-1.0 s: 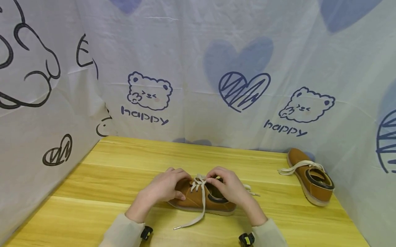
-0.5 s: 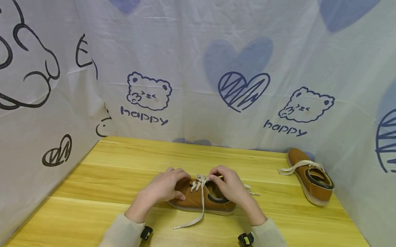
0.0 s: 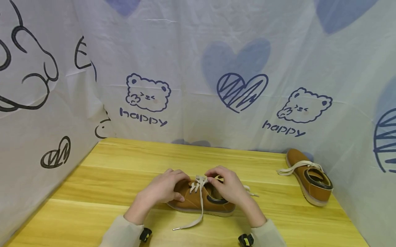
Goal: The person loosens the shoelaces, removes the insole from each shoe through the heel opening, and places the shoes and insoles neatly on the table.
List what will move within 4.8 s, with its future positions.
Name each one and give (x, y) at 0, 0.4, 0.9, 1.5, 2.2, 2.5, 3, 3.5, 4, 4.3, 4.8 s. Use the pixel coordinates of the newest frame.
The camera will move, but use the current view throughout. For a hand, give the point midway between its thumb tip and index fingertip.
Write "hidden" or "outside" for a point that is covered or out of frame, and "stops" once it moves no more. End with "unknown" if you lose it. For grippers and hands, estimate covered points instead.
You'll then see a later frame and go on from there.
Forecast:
right hand: (205, 174) (203, 180) (205, 177) (208, 174) (204, 180) (204, 180) (209, 177) (214, 175) (207, 180) (207, 181) (213, 177)

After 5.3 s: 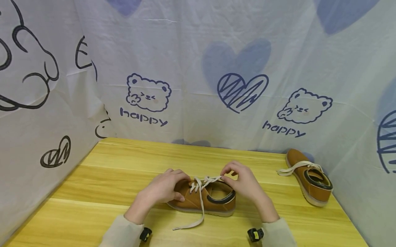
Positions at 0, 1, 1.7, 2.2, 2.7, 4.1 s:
right hand: (219, 174) (209, 181) (217, 175) (224, 173) (218, 176) (222, 174)

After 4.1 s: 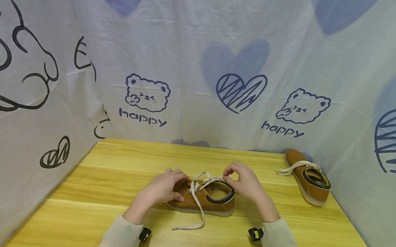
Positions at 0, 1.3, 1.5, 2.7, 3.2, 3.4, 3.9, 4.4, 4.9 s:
right hand: (221, 174) (214, 180) (215, 179) (222, 174) (215, 178) (214, 179) (218, 177) (223, 174) (226, 177)

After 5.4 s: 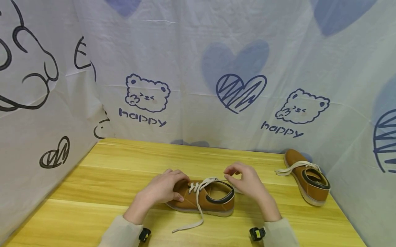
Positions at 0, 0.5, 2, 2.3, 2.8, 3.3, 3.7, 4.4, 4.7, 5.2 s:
right hand: (222, 173) (214, 179) (227, 178) (226, 176) (218, 175) (215, 179) (220, 175) (228, 177) (228, 179) (222, 173)

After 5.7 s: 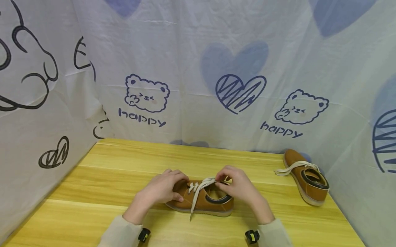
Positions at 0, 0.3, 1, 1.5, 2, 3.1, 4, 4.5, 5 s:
right hand: (214, 179) (213, 180) (221, 176) (226, 176) (225, 174) (213, 179) (223, 174) (226, 177) (222, 173)

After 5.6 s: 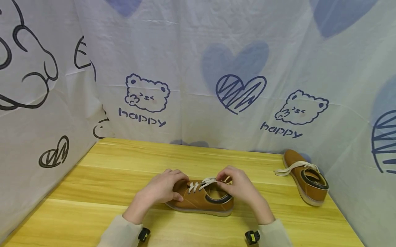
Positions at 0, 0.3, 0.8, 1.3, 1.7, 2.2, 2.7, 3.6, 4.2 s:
right hand: (215, 179) (215, 179) (222, 173) (233, 169) (237, 174) (226, 171) (218, 179) (214, 192) (205, 185)

